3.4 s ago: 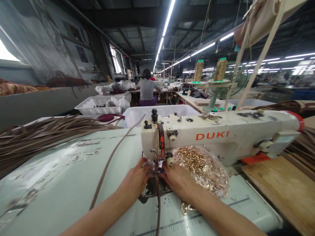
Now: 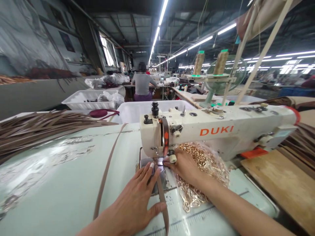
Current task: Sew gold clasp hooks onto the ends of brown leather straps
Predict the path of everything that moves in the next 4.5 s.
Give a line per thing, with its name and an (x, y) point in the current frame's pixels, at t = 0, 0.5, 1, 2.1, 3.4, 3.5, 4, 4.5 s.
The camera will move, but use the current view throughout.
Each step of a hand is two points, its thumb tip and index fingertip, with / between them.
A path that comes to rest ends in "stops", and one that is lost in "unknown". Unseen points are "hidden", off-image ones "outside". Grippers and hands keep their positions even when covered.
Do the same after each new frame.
brown leather strap: (162, 197) (159, 190) (157, 190) hidden (159, 186) (160, 187) (160, 189) (161, 190)
left hand: (162, 205)/(160, 171) (162, 209)/(160, 174) (164, 212)/(161, 177) unknown

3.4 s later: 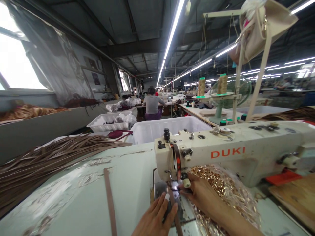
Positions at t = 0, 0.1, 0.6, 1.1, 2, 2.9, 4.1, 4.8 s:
brown leather strap: (176, 216) (176, 217) (177, 220) (178, 221) (178, 225) (180, 235) (178, 219) (172, 195)
left hand: (162, 218)/(177, 205) (163, 218)/(177, 205) (164, 220)/(177, 206) (162, 222)/(178, 206) outside/(178, 207) outside/(177, 208) outside/(179, 216) (173, 200)/(174, 202)

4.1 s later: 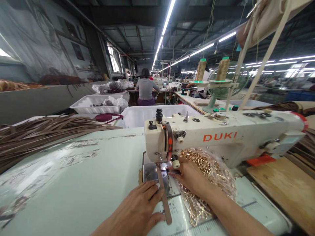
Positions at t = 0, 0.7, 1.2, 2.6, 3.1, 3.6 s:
brown leather strap: (164, 195) (160, 175) (158, 169) (140, 145) (132, 150) hidden
left hand: (166, 217)/(165, 193) (161, 180)/(162, 181) (159, 171)/(163, 163) (153, 172)/(158, 168) (146, 177)/(158, 170) unknown

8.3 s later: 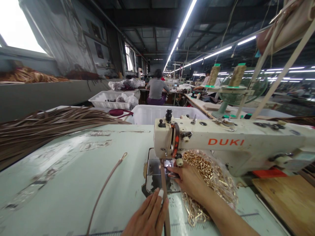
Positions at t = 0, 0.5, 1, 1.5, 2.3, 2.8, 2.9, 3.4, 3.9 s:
gold clasp hook: (124, 156) (108, 177) (65, 223) hidden hidden hidden hidden hidden (167, 233)
left hand: (159, 215)/(167, 201) (157, 219)/(168, 204) (159, 218)/(170, 202) (161, 219)/(171, 202) (157, 218)/(168, 204) (153, 217)/(167, 204) (151, 218)/(167, 204) (155, 218)/(166, 206) (158, 233)/(167, 203)

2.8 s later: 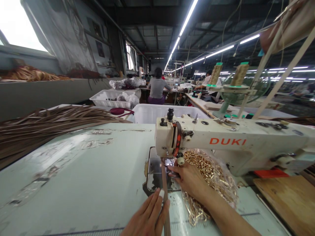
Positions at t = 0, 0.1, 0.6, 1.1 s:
left hand: (154, 215)/(168, 202) (151, 216)/(168, 202) (156, 216)/(167, 204) (158, 230)/(168, 201)

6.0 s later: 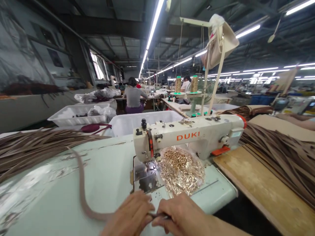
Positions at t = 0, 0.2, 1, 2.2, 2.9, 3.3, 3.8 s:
brown leather strap: (83, 193) (77, 197) (57, 212) outside outside (45, 227) (76, 170)
gold clasp hook: hidden hidden hidden (160, 225) (166, 235) (164, 229) (148, 176)
metal thread snips: (162, 216) hidden hidden (177, 212) (177, 234) (176, 228) hidden
right hand: (153, 229)/(163, 226) (172, 160)/(176, 167) (176, 171)/(168, 170) (163, 220)/(156, 223) outside (156, 233)/outside (150, 181)/(145, 180)

